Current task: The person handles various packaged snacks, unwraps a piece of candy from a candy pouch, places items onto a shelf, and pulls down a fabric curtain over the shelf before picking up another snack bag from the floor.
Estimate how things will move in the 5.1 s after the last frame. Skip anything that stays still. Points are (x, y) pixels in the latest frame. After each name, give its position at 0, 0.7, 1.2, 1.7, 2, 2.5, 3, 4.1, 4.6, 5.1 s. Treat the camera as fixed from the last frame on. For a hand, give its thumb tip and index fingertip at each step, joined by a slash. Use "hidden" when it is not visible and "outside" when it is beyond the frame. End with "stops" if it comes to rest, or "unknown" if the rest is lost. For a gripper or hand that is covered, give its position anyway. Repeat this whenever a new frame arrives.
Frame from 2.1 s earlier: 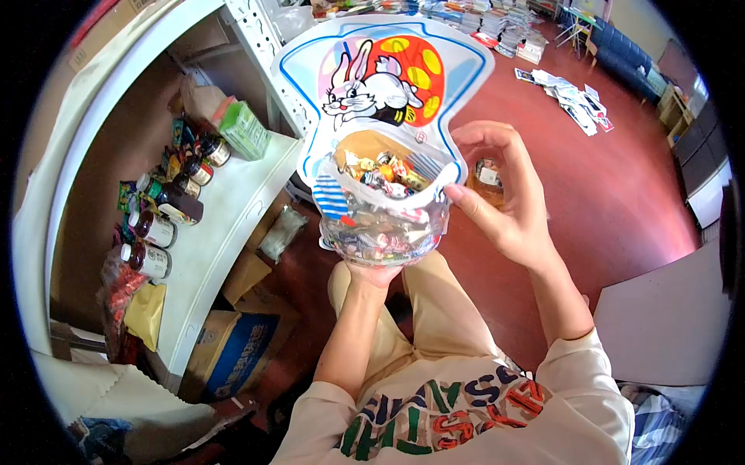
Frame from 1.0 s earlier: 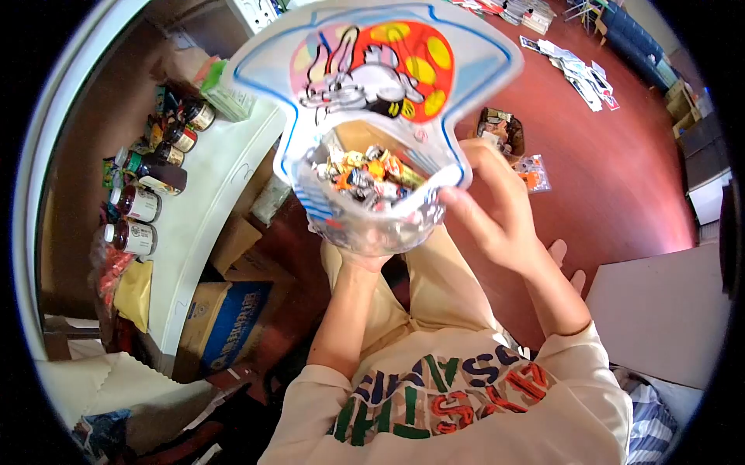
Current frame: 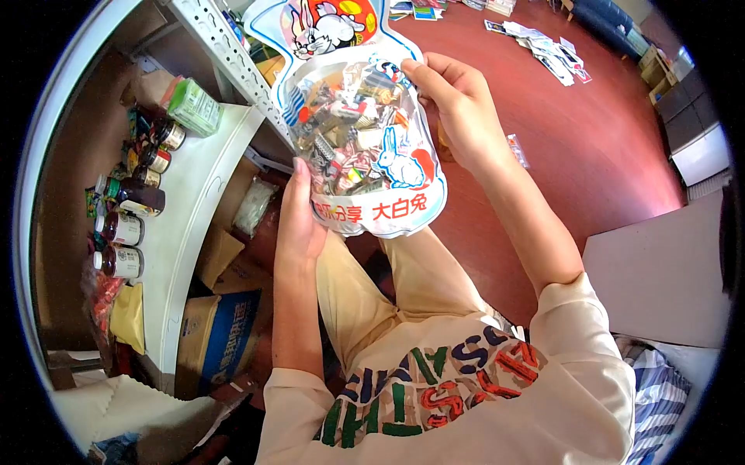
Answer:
White Rabbit candy pouch: (353, 114) (360, 93) (341, 75) (347, 66) (352, 68) (227, 118) (222, 112) (227, 117) (219, 111) (219, 128)
left hand: (298, 160)/(328, 144) (282, 139)/(314, 124) (271, 132)/(309, 123) (279, 131)/(301, 115) (294, 115)/(321, 102) (279, 101)/(303, 84) (288, 90)/(304, 81) (260, 102)/(303, 80) (263, 110)/(309, 86) (246, 136)/(315, 107)
right hand: (407, 66)/(393, 75) (432, 40)/(413, 47) (435, 90)/(421, 98) (446, 93)/(440, 105) (438, 109)/(440, 110) (316, 262)/(295, 242) (315, 264)/(285, 238) (313, 254)/(280, 234) (316, 247)/(281, 226) (310, 262)/(274, 241)

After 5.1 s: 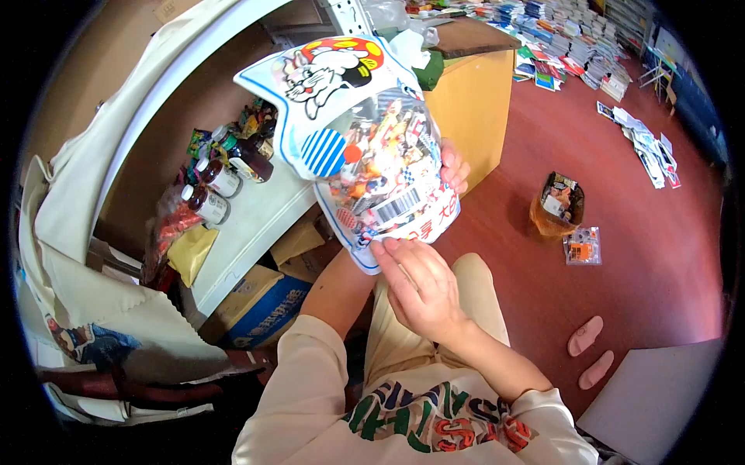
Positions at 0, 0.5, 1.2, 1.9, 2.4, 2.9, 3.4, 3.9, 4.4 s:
White Rabbit candy pouch: (367, 145) (355, 166) (394, 184) (417, 135) (414, 133) (416, 133) (427, 129) (434, 129) (432, 209)
left hand: (384, 159)/(444, 159) (393, 185)/(426, 193) (417, 185)/(447, 224) (414, 183)/(464, 179) (397, 183)/(461, 179) (397, 186)/(455, 180) (403, 182)/(463, 175) unknown
right hand: (398, 275)/(381, 247) (402, 275)/(385, 247) (410, 125)/(397, 148) (452, 63)/(429, 88) (448, 65)/(427, 89) (443, 65)/(423, 91) (468, 60)/(443, 75) (485, 67)/(457, 72) (480, 169)/(462, 164)

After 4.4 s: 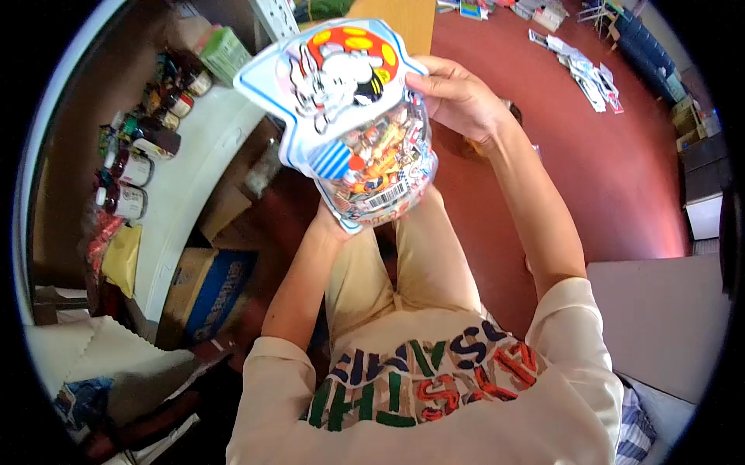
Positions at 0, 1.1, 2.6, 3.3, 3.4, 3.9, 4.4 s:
White Rabbit candy pouch: (355, 134) (440, 225) (458, 198) stops
small wrapped candy: hidden hidden (467, 217) (463, 215) (463, 215) (454, 217) (451, 221)
left hand: (352, 149)/(403, 154) (416, 257)/(412, 198) (450, 224)/(452, 211) (444, 226)/(447, 211) (445, 225)/(445, 208) stops
right hand: (411, 76)/(386, 74) (497, 223)/(486, 215) (480, 221)/(481, 208) (471, 223)/(477, 203) (470, 223)/(477, 203) (464, 224)/(471, 204) (460, 229)/(462, 213)

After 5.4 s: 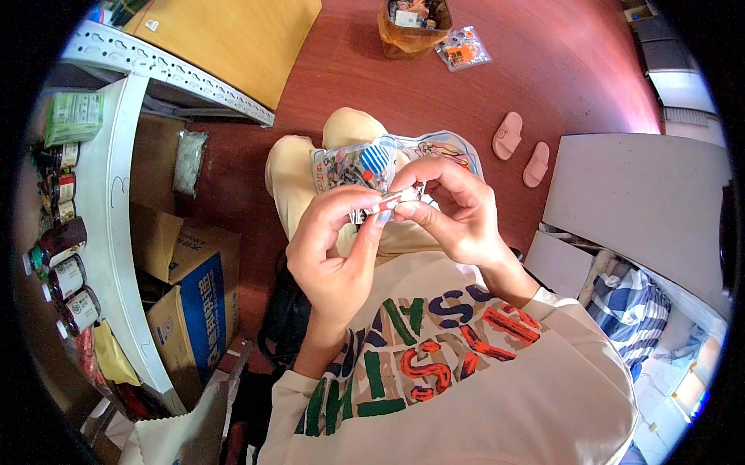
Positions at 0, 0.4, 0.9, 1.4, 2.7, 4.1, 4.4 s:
small wrapped candy: (389, 202) (384, 192) (373, 186) (377, 189) (384, 202) (387, 232) (397, 243)
left hand: (380, 211)/(368, 193) (371, 203)/(357, 182) (372, 196)/(357, 171) (374, 202)/(347, 176) (377, 211)/(374, 181) (384, 237)/(383, 226) (390, 247)/(388, 238)
right hand: (401, 212)/(400, 188) (398, 206)/(400, 185) (393, 193)/(392, 183) (399, 182)/(392, 182) (399, 183)/(395, 190) (396, 235)/(400, 230) (410, 243)/(408, 234)

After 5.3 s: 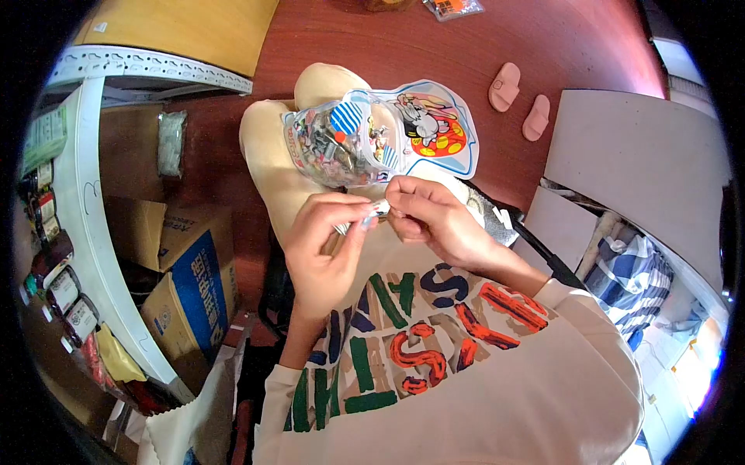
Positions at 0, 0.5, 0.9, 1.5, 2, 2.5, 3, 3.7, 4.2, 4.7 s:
small wrapped candy: (375, 210) (372, 213) (369, 206) (368, 205) (369, 201) (363, 205) (364, 205) (368, 237) hidden hidden
left hand: (364, 217)/(365, 209) (360, 222)/(361, 208) (347, 213)/(345, 198) (341, 207)/(351, 231) (359, 218)/(350, 202) (340, 203)/(349, 226) (343, 212)/(352, 227) (353, 224)/(356, 243) (328, 192)/(331, 194) (350, 112)/(352, 102)
right hand: (396, 198)/(399, 214) (385, 216)/(386, 206) (389, 205)/(387, 198) (385, 209)/(386, 199) (390, 192)/(388, 194) (383, 200)/(384, 197) (385, 201)/(385, 198) (388, 241)/(383, 229) (400, 179)/(395, 158) (392, 174)/(395, 175)

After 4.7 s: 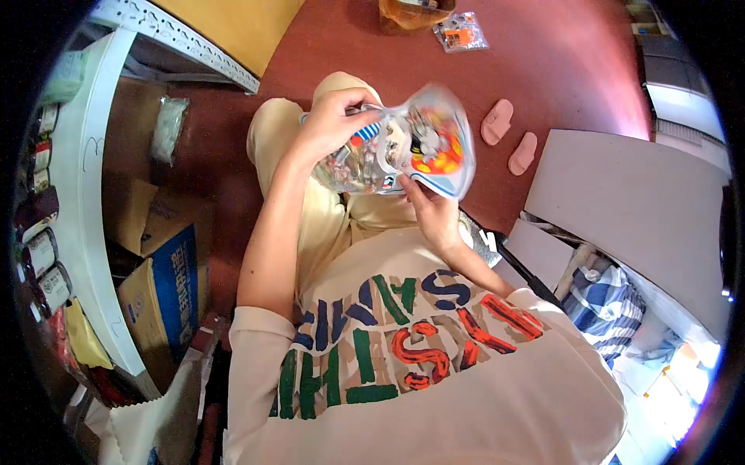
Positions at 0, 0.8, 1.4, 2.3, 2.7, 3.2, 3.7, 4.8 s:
White Rabbit candy pouch: (390, 149) (353, 155) (351, 170) (350, 173) (349, 165) (352, 170) (354, 171) (337, 204)
left hand: (376, 120)/(379, 111) (310, 151)/(312, 142) (317, 151)/(318, 137) (321, 155)/(322, 141) (316, 153)/(319, 144) (305, 160)/(309, 153) (314, 161)/(316, 154) (325, 169)/(323, 153)
right hand: (402, 184)/(403, 185) (389, 142)/(388, 141) (377, 144)/(376, 135) (363, 148)/(365, 141) (352, 149)/(345, 122) (362, 150)/(351, 122) (360, 159)/(345, 126) (312, 189)/(263, 150)

